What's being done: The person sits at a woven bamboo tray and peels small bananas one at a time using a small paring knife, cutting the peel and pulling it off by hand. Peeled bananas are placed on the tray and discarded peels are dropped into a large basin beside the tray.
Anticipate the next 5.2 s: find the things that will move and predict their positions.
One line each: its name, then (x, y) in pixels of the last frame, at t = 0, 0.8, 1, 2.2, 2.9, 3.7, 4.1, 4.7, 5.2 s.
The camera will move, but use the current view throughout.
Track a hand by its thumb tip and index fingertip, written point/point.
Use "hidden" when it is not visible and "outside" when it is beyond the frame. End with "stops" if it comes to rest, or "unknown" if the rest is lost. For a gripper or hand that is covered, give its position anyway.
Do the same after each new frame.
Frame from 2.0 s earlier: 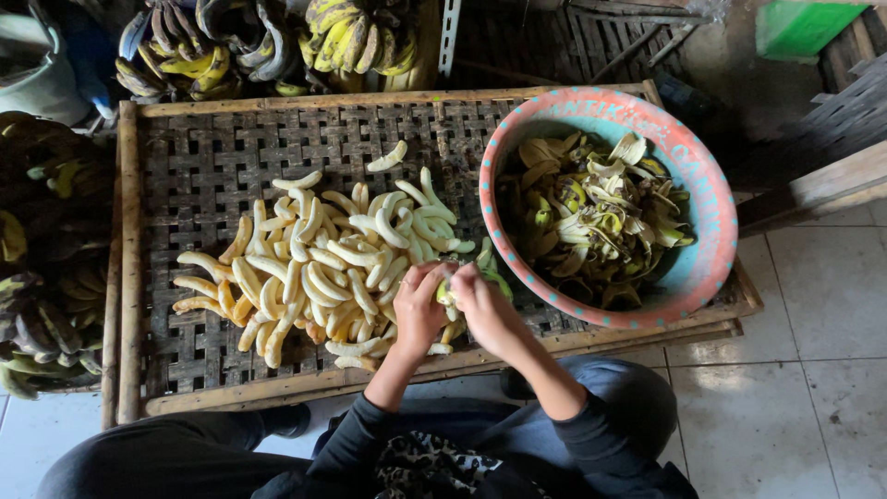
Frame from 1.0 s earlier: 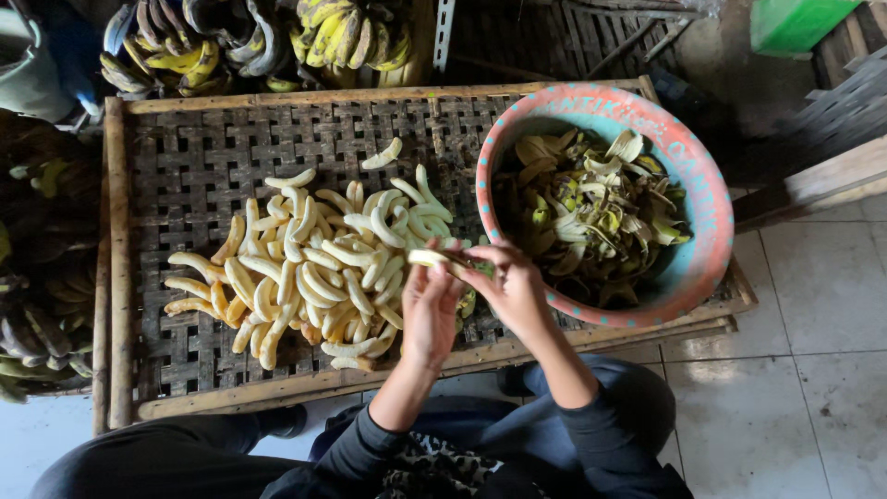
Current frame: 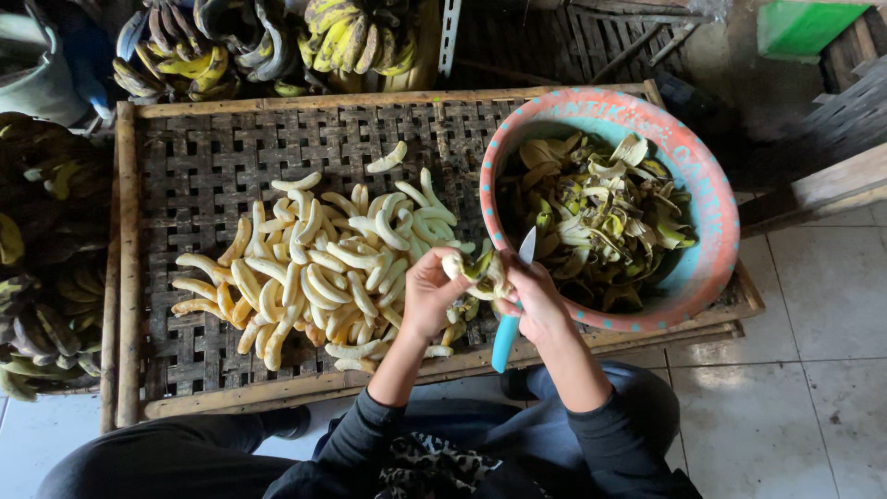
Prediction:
paring knife with turquoise handle: (516, 297) (531, 273) (530, 272) hidden (626, 274) hidden hidden hidden hidden
small pale green banana: (464, 270) (445, 260) (447, 265) hidden hidden hidden hidden hidden hidden
banana bunch stalk with green bananas: (466, 308) (466, 308) (466, 308) (514, 268) (631, 232) hidden hidden hidden hidden
small yellow-green banana: hidden hidden hidden hidden hidden (457, 249) (459, 264) (458, 253) (461, 297)
left hand: (474, 277)/(466, 256) (443, 264)/(436, 249) (457, 263)/(452, 246) (489, 275)/(486, 245) (548, 257)/(529, 205) (460, 253)/(461, 246) (470, 269)/(456, 252) (463, 262)/(466, 243) (460, 310)/(470, 286)
right hand: (502, 258)/(494, 268) (506, 258)/(515, 245) (490, 258)/(485, 251) (506, 262)/(524, 233) (595, 225)/(609, 219) (494, 275)/(504, 245) (494, 273)/(504, 256) (473, 290)/(479, 282) (653, 213)/(688, 200)

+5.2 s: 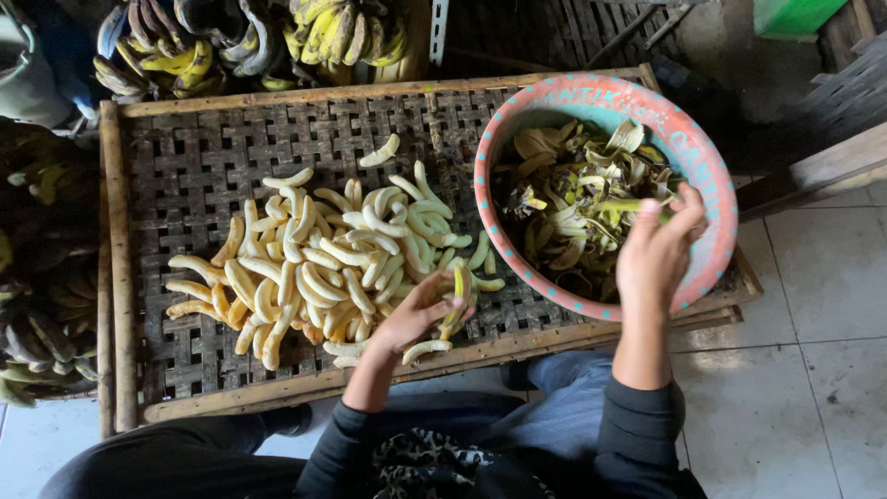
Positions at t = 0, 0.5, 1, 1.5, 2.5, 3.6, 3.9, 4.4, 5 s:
paring knife with turquoise handle: hidden (503, 274) (567, 267) (632, 260) (577, 268) hidden hidden hidden hidden
small yellow-green banana: (459, 290) (460, 261) (456, 264) (417, 260) hidden hidden hidden hidden hidden
small dark-spotted yellow banana: hidden hidden hidden hidden hidden (459, 244) (448, 255) (450, 269) (478, 266)
left hand: (459, 303)/(468, 278) (450, 263)/(465, 257) (465, 265)/(450, 246) (409, 246)/(390, 229) (471, 233)/(454, 212) (465, 255)/(447, 223) (461, 265)/(457, 221) (452, 275)/(460, 247) (483, 276)/(496, 256)
right hand: (650, 200)/(685, 186) (481, 259)/(484, 258) (481, 259)/(485, 272) (624, 214)/(636, 214) (538, 255)/(558, 264) (490, 279)/(504, 266) (467, 296)/(479, 288) (632, 216)/(646, 207) (482, 261)/(490, 245)

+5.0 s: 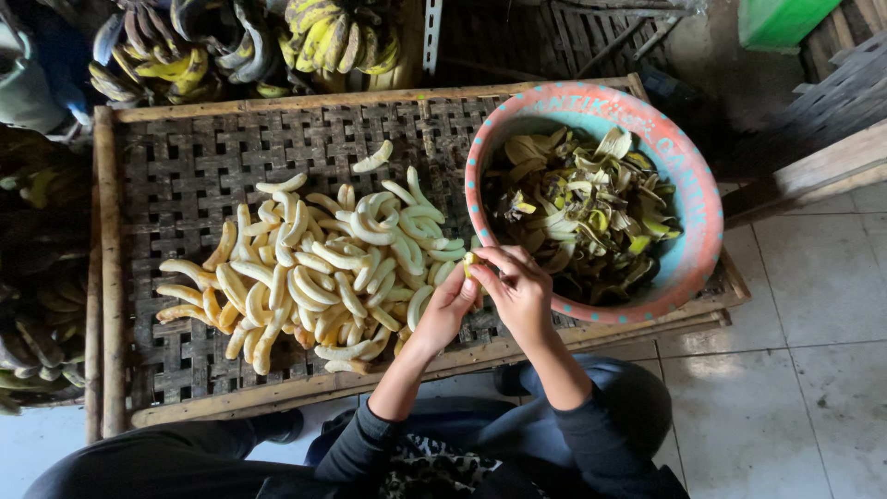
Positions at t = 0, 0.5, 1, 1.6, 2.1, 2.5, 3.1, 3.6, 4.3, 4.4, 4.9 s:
paring knife with turquoise handle: hidden (514, 278) (523, 284) (539, 282) (553, 281) (563, 280) (715, 312) (709, 274) hidden hidden hidden
large red and turquoise plastic basin: (593, 202) (593, 202) (593, 202) (593, 202) (593, 202) (593, 202) (596, 209) (583, 207) (813, 397) (829, 441) outside
small dark-spotted yellow banana: (470, 270) (463, 264) (417, 260) (462, 266) (463, 262) (456, 269) (417, 269) (428, 192) (626, 265) (645, 314) (513, 292)
left hand: (475, 280)/(488, 261) (449, 268)/(470, 263) (407, 256)/(417, 247) (450, 261)/(456, 255) (439, 253)/(469, 254) (465, 269)/(455, 238) (434, 258)/(423, 246) (451, 172)/(453, 170) (658, 282)/(658, 276) (653, 287)/(704, 311) (554, 258)/(550, 243)
right hand: (474, 266)/(481, 249) (484, 258)/(484, 249) (515, 244)/(508, 252) (497, 268)/(499, 254) (483, 261)/(491, 262) (544, 245)/(538, 246) (705, 253)/(710, 267) (670, 244)/(676, 234) (749, 483)/(765, 484) (730, 487)/(745, 488) (717, 457)/(727, 456)

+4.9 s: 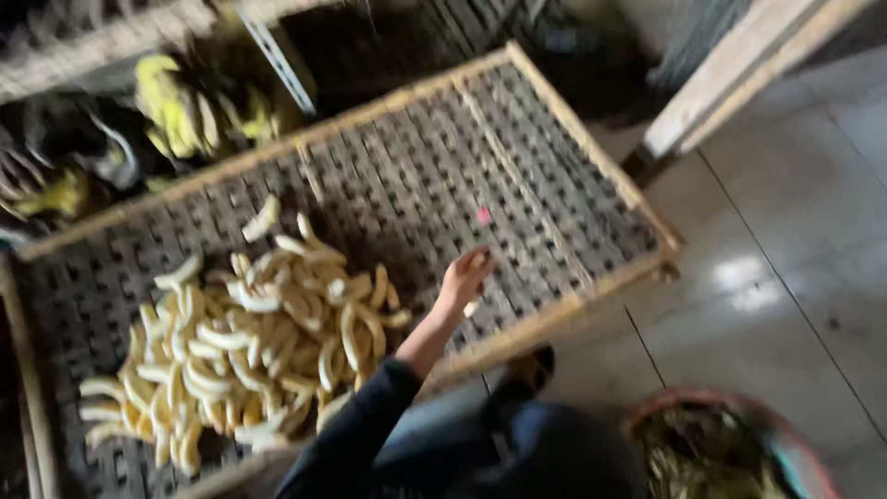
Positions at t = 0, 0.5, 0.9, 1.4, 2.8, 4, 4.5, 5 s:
paring knife with turquoise handle: hidden hidden hidden hidden (755, 248) (766, 234) (561, 280) (521, 308)
large red and turquoise plastic basin: (728, 464) (805, 306) stops
small dark-spotted yellow banana: (473, 298) (439, 317) (414, 361) (434, 333) (445, 345) (480, 294) (467, 285) (465, 277)
left hand: (501, 252)/(497, 236) (451, 277)/(451, 264) (424, 330)/(429, 312) (443, 290)/(451, 277) (451, 320)/(449, 308) (464, 271)/(467, 258) (441, 271)/(444, 253) (418, 267)/(432, 260)
right hand: (738, 405)/(748, 401) (736, 386)/(742, 384) (734, 410)/(738, 409) (740, 389)/(743, 392) (718, 240)/(724, 246) (736, 180)/(735, 199) (541, 249)/(539, 260) (536, 316)/(515, 283)

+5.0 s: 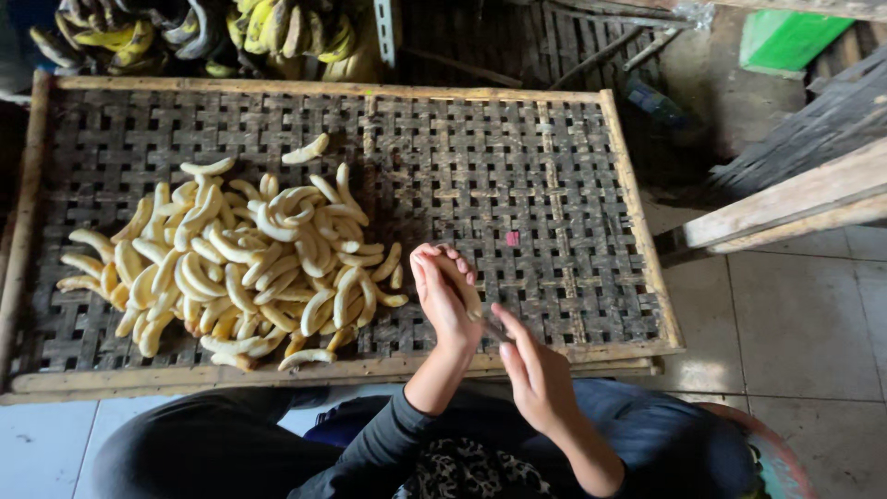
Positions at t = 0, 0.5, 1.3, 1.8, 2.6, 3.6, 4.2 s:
paring knife with turquoise handle: (496, 333) (477, 333) hidden hidden (513, 237) (438, 327) hidden
small dark-spotted yellow banana: (459, 283) (455, 292) (460, 300) (475, 294) hidden hidden hidden
small peeled banana: hidden hidden (383, 298) (383, 298) (383, 294) (406, 284) (428, 285)
left hand: (421, 255)/(436, 255) (412, 261)/(428, 262) (440, 267)/(451, 271) (464, 262)/(475, 254) (378, 287)/(364, 268) (370, 257)/(381, 251) (399, 254)/(412, 254)
right hand: (506, 346)/(501, 308) (491, 346)/(487, 310) (474, 305)/(462, 275) (486, 286)/(477, 264) (513, 244)/(527, 216) (449, 339)/(438, 304) (455, 301)/(440, 271)

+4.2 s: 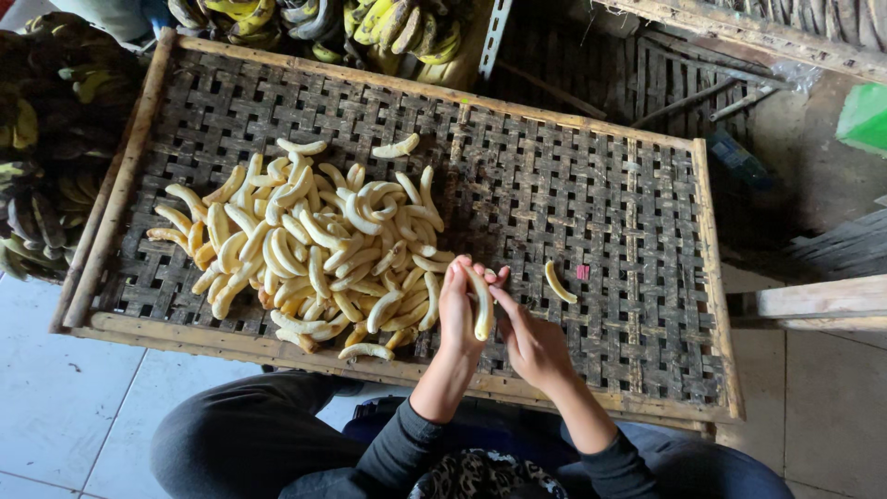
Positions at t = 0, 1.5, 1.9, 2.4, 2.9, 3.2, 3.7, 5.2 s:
paring knife with turquoise handle: hidden (564, 274) (500, 294) hidden hidden hidden (497, 311) hidden
small peeled banana: hidden hidden hidden hidden (466, 245) (475, 251) (480, 262) (518, 298)
left hand: (455, 263)/(469, 265) (471, 263)/(471, 244) (478, 272)/(471, 235) (478, 254)/(469, 235) (471, 244)/(463, 217) (456, 226)/(474, 224) (446, 238)/(468, 219) (505, 268)/(526, 263)
right hand: (503, 320)/(496, 288) (562, 282)/(576, 257) (484, 298)/(516, 281) (488, 286)/(516, 271) (511, 276)/(537, 258) (515, 294)/(517, 271) (501, 321)/(501, 283) (538, 300)/(530, 271)

